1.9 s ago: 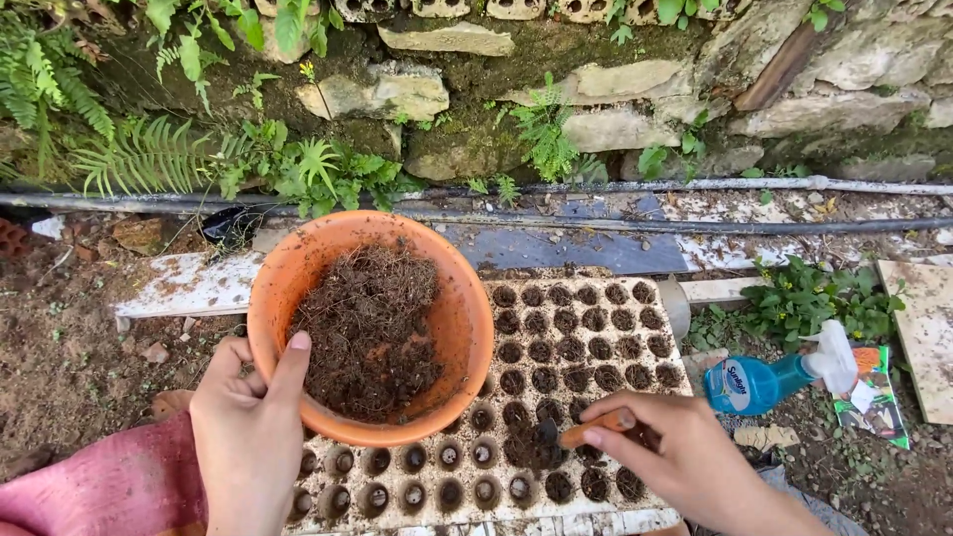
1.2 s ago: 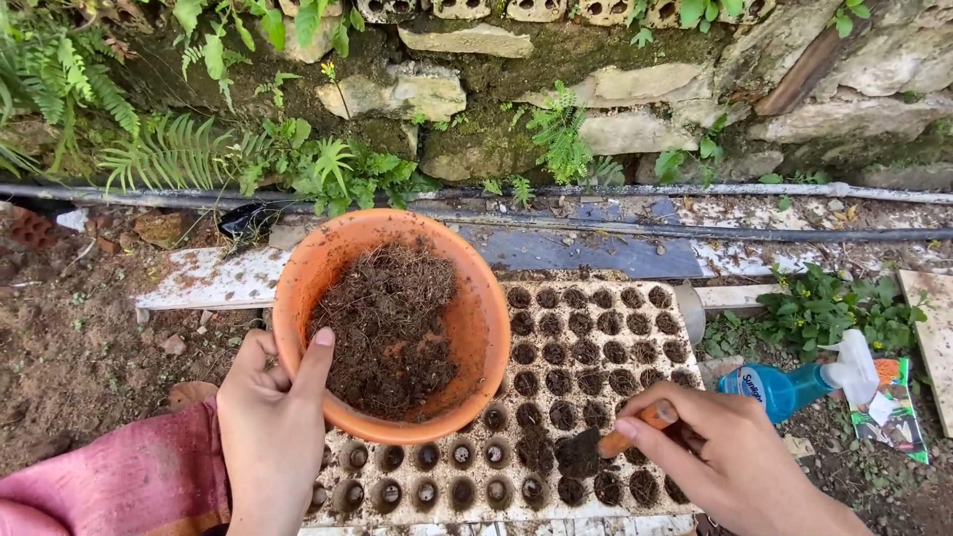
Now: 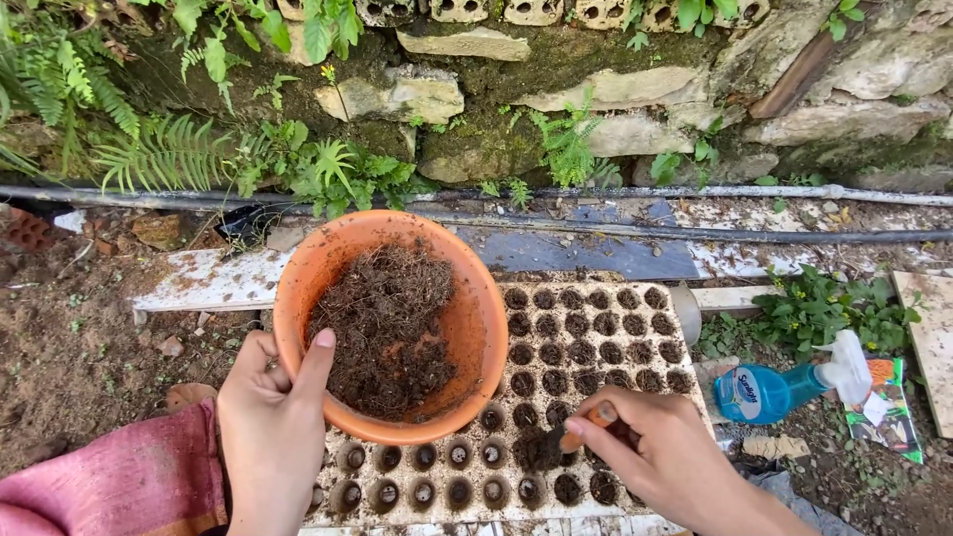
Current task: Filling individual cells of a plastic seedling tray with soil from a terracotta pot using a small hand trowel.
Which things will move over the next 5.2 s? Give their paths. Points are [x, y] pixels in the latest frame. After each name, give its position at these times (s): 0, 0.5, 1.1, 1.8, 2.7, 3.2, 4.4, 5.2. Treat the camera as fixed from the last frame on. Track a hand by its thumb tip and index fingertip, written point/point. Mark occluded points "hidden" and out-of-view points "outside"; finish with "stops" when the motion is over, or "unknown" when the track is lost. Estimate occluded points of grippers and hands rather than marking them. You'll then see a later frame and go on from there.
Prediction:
small wooden-handled trowel: [573, 439] [577, 442] [575, 445] [568, 444] [592, 410] [578, 436] stops
right hand: [576, 428]/[575, 438] [580, 432]/[581, 444] [578, 434]/[580, 442] [573, 431]/[575, 447] [608, 396]/[598, 408] [579, 418]/[586, 443] [582, 408]/[585, 435] [569, 416]/[581, 444]

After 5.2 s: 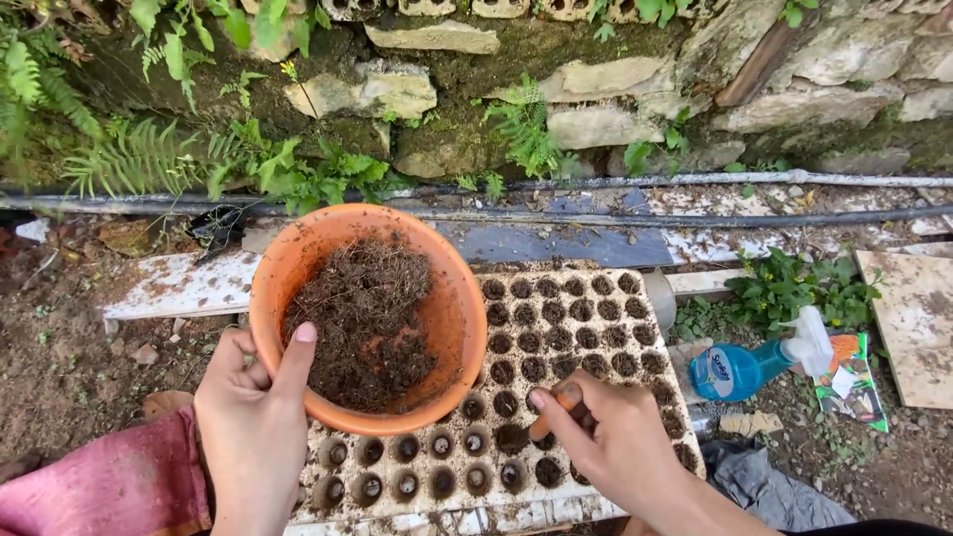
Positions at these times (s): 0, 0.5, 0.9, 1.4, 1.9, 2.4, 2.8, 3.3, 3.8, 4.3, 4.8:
terracotta pot of soil: [368, 320] [377, 318] [378, 318] [380, 319] [376, 325] [372, 326] [369, 330] [370, 326] [393, 326] [389, 325] [384, 320]
small wooden-handled trowel: [545, 421] [552, 424] [543, 427] [551, 414] [551, 423] [559, 300] [545, 315] [537, 312] [519, 324] [450, 353] [460, 356]
left hand: [301, 334]/[291, 358] [308, 330]/[299, 353] [309, 325]/[301, 357] [303, 325]/[302, 349] [306, 337]/[299, 351] [301, 343]/[294, 358] [297, 354]/[285, 365] [299, 348]/[287, 372] [331, 343]/[324, 366] [317, 337]/[333, 370] [321, 324]/[324, 365]
right hand: [542, 400]/[556, 427] [546, 404]/[564, 429] [539, 412]/[555, 433] [553, 391]/[561, 424] [549, 403]/[558, 432] [572, 297]/[578, 304] [559, 304]/[562, 324] [545, 304]/[553, 316] [547, 339]/[536, 316] [456, 344]/[461, 361] [474, 330]/[478, 358]

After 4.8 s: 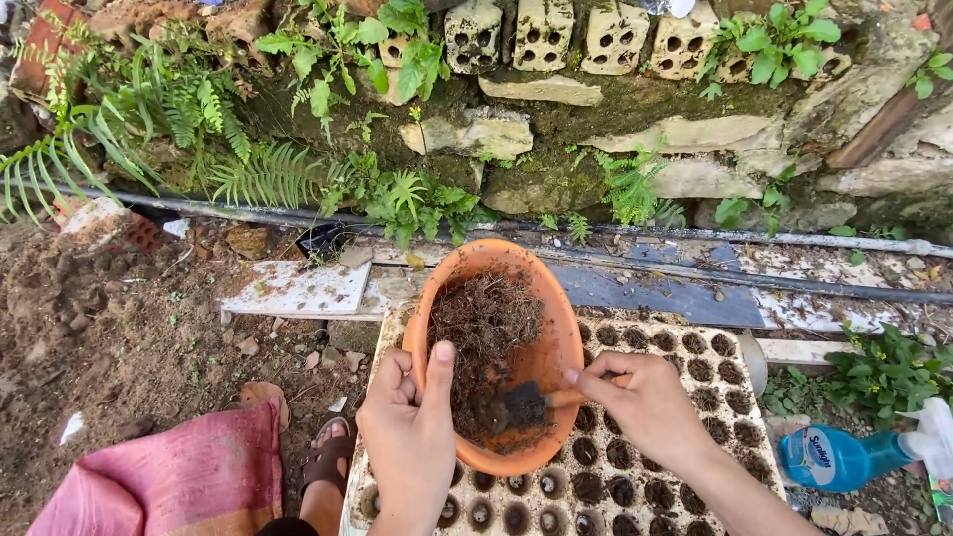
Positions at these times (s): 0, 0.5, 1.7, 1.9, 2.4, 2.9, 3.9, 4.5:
terracotta pot of soil: [494, 356] [483, 352] [463, 344] [462, 343] [462, 344] [461, 345] [460, 347] [468, 348]
small wooden-handled trowel: [557, 399] [560, 409] [663, 501] [663, 502] [676, 493] [659, 500] [641, 511] [641, 514]
left hand: [440, 352]/[436, 390] [420, 342]/[419, 377] [390, 340]/[387, 371] [388, 341]/[384, 373] [392, 344]/[386, 374] [389, 344]/[385, 376] [391, 346]/[382, 375] [405, 350]/[400, 373]
right hand: [574, 376]/[575, 404] [582, 401]/[584, 411] [663, 478]/[664, 499] [671, 497]/[660, 511] [686, 492]/[670, 489] [665, 512]/[654, 505] [645, 525]/[635, 518] [644, 530]/[639, 522]

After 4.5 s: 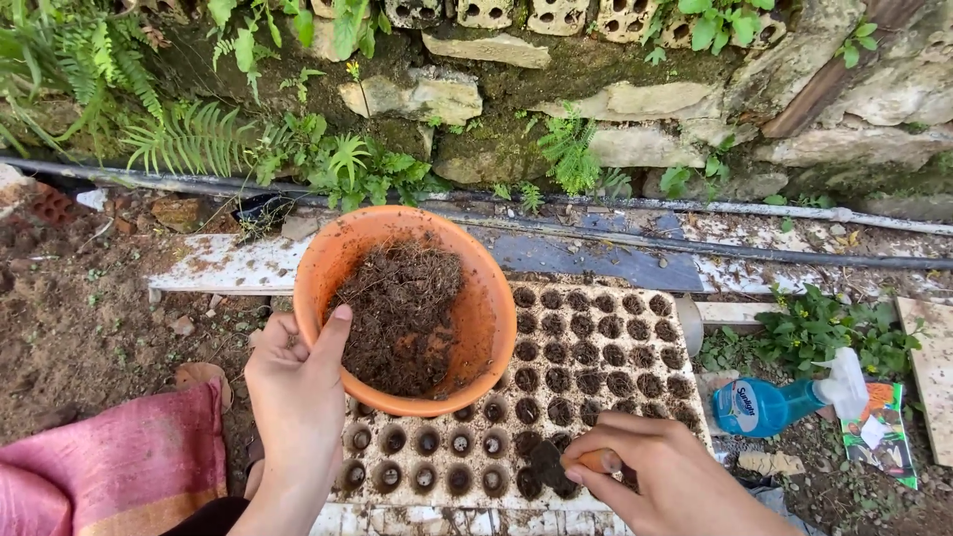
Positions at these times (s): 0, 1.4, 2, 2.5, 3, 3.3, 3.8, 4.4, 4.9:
terracotta pot of soil: [405, 310] [427, 318] [429, 319] [429, 313] [438, 315] stops
small wooden-handled trowel: [576, 463] [476, 370] [473, 374] [462, 380] [462, 381] [465, 386] [468, 378] [470, 380] [481, 383]
left hand: [337, 313]/[331, 337] [372, 329]/[372, 350] [372, 325]/[374, 346] [361, 319]/[368, 349] [358, 319]/[376, 343] [353, 318]/[374, 345] stops
right hand: [578, 478]/[575, 471] [501, 384]/[466, 367] [502, 377]/[477, 366] [489, 391]/[457, 381] [499, 390]/[476, 378] [498, 391]/[465, 388] [496, 378]/[465, 375] [500, 384]/[468, 377] [512, 385]/[479, 382]

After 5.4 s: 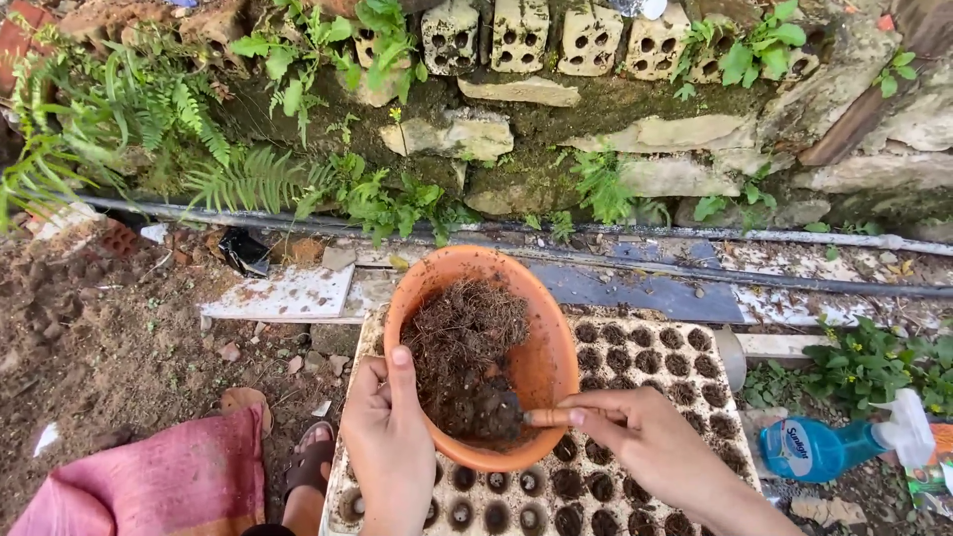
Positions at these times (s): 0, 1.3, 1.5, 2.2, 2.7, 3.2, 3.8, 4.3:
terracotta pot of soil: [481, 357] [440, 346] stops
small wooden-handled trowel: [545, 417] [612, 492] [605, 497] [608, 500] [620, 496] [619, 491] [609, 498] [578, 510]
left hand: [398, 355]/[416, 387] [362, 348]/[355, 380] stops
right hand: [570, 413]/[539, 415] [625, 467]/[630, 487] [611, 492]/[615, 505] [607, 499]/[627, 511] [627, 500]/[647, 498] [623, 491]/[648, 495] [609, 499]/[626, 500] [581, 512]/[602, 515]

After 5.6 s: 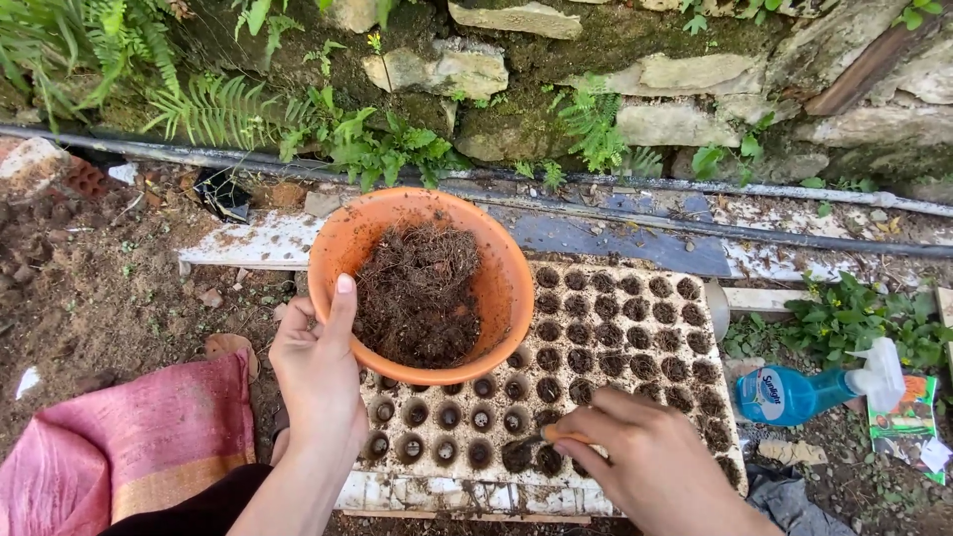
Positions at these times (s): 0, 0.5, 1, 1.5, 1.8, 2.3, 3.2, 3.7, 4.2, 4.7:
terracotta pot of soil: [420, 286] [434, 285] [448, 290] [447, 292] [449, 289] [447, 286] [410, 281] [401, 282] stops
small wooden-handled trowel: [548, 436] [555, 440] [576, 341] [498, 336] [475, 350] [519, 341] [629, 375] [594, 404] [572, 404] [562, 399]
left hand: [340, 286]/[339, 314] [370, 284]/[364, 311] [389, 294]/[383, 328] [395, 297]/[385, 330] [400, 293]/[398, 322] [386, 289]/[388, 319] [327, 279]/[314, 312] [320, 283]/[310, 308] [328, 281]/[317, 313] [333, 286]/[320, 319]
right hand: [565, 440]/[563, 440] [567, 448]/[562, 444] [594, 357]/[591, 337] [515, 335]/[502, 336] [497, 360]/[477, 351] [537, 337]/[520, 345] [656, 361]/[642, 377] [608, 403]/[606, 414] [584, 407]/[587, 405] [581, 409]/[564, 399]

